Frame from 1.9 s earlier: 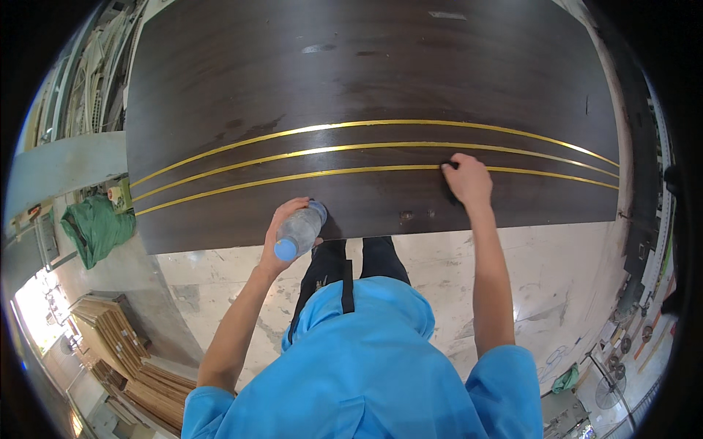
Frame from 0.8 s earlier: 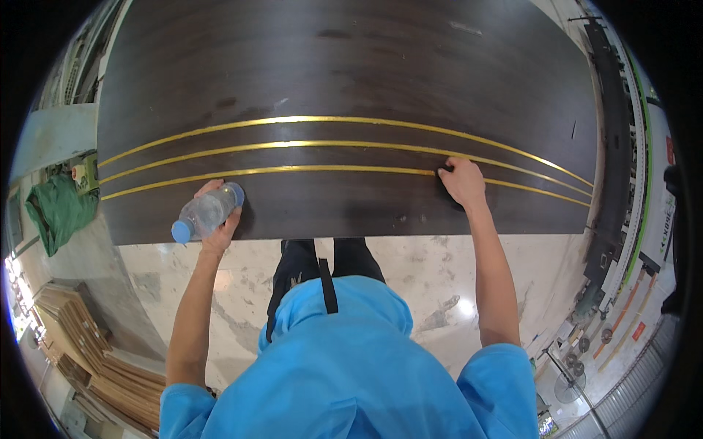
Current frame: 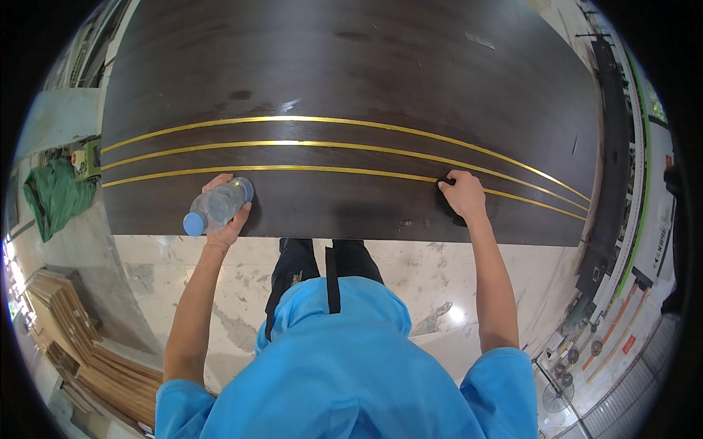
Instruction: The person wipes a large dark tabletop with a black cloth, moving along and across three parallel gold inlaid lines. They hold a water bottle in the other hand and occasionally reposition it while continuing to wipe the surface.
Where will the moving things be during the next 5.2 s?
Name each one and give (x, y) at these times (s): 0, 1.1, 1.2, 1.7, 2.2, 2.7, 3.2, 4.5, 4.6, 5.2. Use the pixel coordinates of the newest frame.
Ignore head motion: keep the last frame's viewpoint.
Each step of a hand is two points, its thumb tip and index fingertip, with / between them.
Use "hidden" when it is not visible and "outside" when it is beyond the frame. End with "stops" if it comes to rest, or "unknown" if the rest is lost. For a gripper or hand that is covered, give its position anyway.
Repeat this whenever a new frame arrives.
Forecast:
clear plastic bottle with blue cap: (219, 206) (225, 206) (224, 206) (221, 206) (227, 204) (225, 205) (228, 203) (229, 202) (231, 201) (234, 194)
black cloth: (450, 202) (446, 205) (458, 207) (446, 204) (456, 206) (443, 206) (444, 208) (405, 198) (429, 204) (419, 190)
right hand: (437, 183)/(444, 178) (444, 184)/(450, 179) (446, 183)/(452, 179) (444, 182)/(449, 184) (454, 180)/(459, 182) (440, 183)/(445, 185) (444, 185)/(448, 186) (408, 178)/(415, 175) (424, 178)/(431, 176) (417, 172)/(428, 170)

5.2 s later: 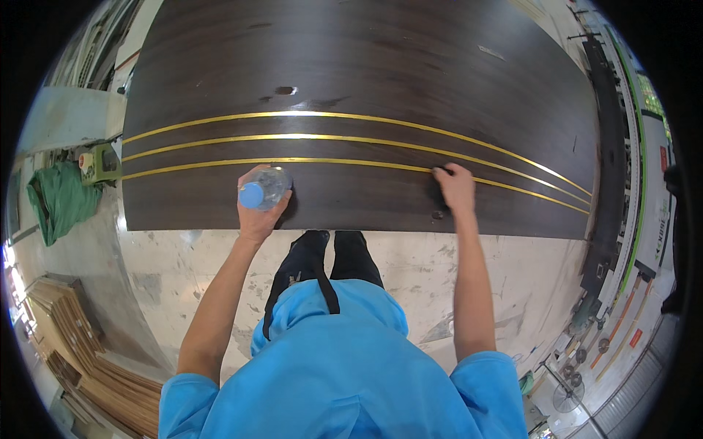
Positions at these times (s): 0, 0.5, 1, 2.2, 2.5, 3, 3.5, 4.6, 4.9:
clear plastic bottle with blue cap: (266, 188) (208, 188) (215, 189) (179, 191) (178, 191) (177, 189) (184, 185) (200, 177) (183, 178)
black cloth: (439, 187) (489, 203) (408, 183) (418, 163) (391, 160) (371, 158) (327, 160) (321, 160) (299, 162)
left hand: (287, 194)/(267, 173) (240, 187)/(226, 175) (245, 189)/(229, 175) (208, 188)/(194, 174) (208, 187)/(194, 174) (207, 185)/(196, 176) (210, 185)/(200, 175) (214, 188)/(195, 170) (201, 187)/(182, 167)
right hand: (437, 170)/(445, 169) (488, 177)/(493, 180) (406, 170)/(412, 169) (412, 165)/(415, 162) (396, 163)/(400, 158) (372, 161)/(377, 156) (333, 165)/(340, 160) (312, 154)/(324, 151) (302, 155)/(314, 152)

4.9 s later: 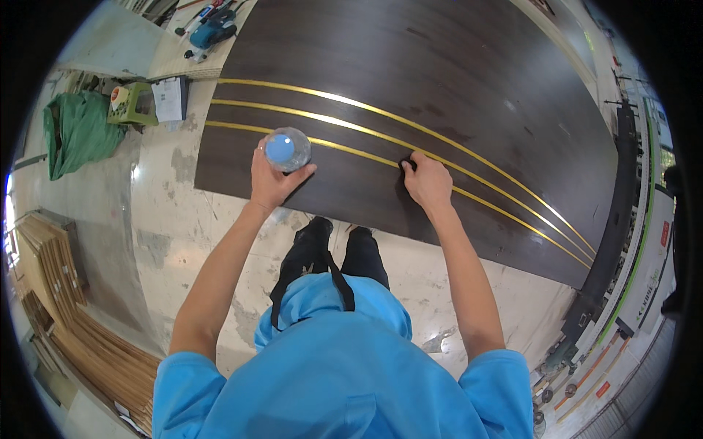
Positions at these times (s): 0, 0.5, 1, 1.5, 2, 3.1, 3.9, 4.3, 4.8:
black cloth: (408, 173) (411, 185) (436, 185) (443, 183) (434, 170) (433, 168) (450, 183) (441, 167) (439, 180)
right hand: (415, 169)/(423, 169) (414, 173)/(422, 172) (422, 175)/(429, 175) (432, 179)/(440, 178) (431, 171)/(435, 168) (434, 170)/(439, 168) (427, 154)/(434, 156) (426, 157)/(433, 155) (439, 172)/(444, 173)

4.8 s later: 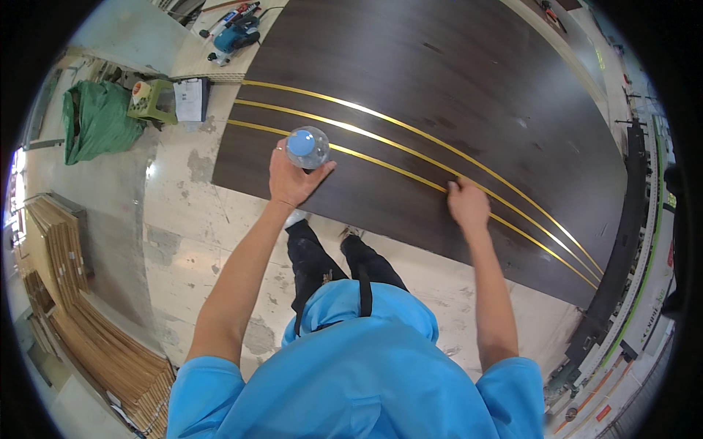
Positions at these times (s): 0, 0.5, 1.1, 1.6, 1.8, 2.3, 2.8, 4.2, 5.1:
clear plastic bottle with blue cap: (308, 147) (319, 155) (237, 108) (336, 37) (369, 21) (366, 31) (347, 35) (336, 33) (382, 42)
black cloth: (451, 193) (469, 213) (480, 220) (421, 204) (410, 208) (392, 206) (431, 228) (428, 225) (294, 164)
left hand: (332, 166)/(308, 143) (330, 170)/(315, 141) (260, 126)/(255, 110) (343, 57)/(341, 41) (364, 45)/(366, 31) (361, 51)/(369, 38) (351, 56)/(360, 43) (344, 58)/(362, 41) (364, 59)/(373, 56)
right hand: (451, 185)/(456, 187) (468, 199)/(470, 206) (488, 204)/(490, 211) (438, 186)/(444, 194) (430, 193)/(436, 203) (412, 192)/(413, 206) (453, 216)/(448, 227) (453, 217)/(450, 230) (305, 146)/(323, 161)

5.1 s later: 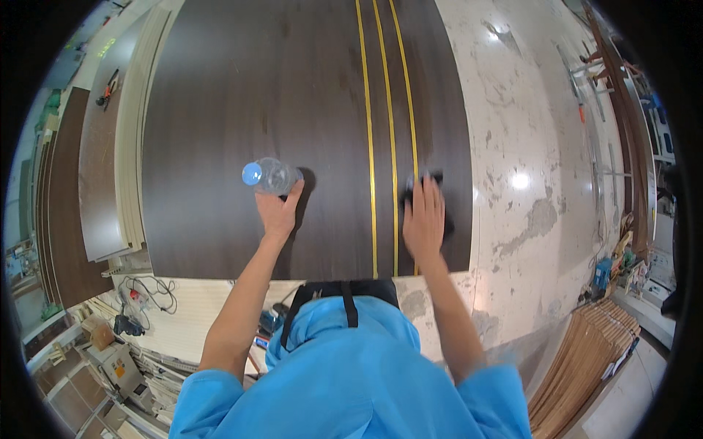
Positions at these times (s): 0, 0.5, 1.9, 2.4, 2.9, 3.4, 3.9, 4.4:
clear plastic bottle with blue cap: (272, 177) (266, 194) (242, 116) (248, 129) (252, 140) (256, 139) (254, 142) (250, 147)
black cloth: (428, 205) (425, 104) (410, 234) (414, 156) (413, 86) (424, 102) (416, 86) (415, 52)
left hand: (301, 183)/(290, 179) (292, 189)/(273, 174) (267, 127)/(254, 120) (269, 134)/(259, 129) (275, 142)/(254, 132) (276, 141)/(255, 133) (276, 143)/(254, 131) (275, 144)/(251, 128)
right hand: (408, 202)/(418, 180) (398, 96)/(407, 74) (410, 232)/(422, 220) (406, 141)/(421, 139) (395, 69)/(413, 71) (405, 77)/(422, 84) (401, 70)/(416, 72) (398, 36)/(413, 41)

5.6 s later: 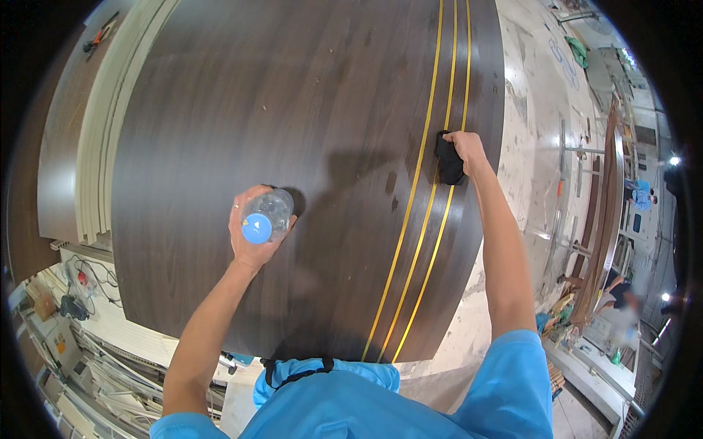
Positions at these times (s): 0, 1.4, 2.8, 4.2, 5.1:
clear plastic bottle with blue cap: (267, 216) (270, 198) (265, 174) (260, 246) (297, 318)
black cloth: (449, 159) (436, 190) (405, 195) (369, 333) (423, 328)
left hand: (295, 219)/(268, 192) (292, 212)/(268, 187) (294, 203)/(269, 178) (285, 268)/(268, 247) (322, 327)/(307, 310)
right hand: (443, 139)/(444, 146) (436, 171)/(442, 173) (405, 196)/(412, 198) (366, 337)/(369, 340) (430, 326)/(435, 318)

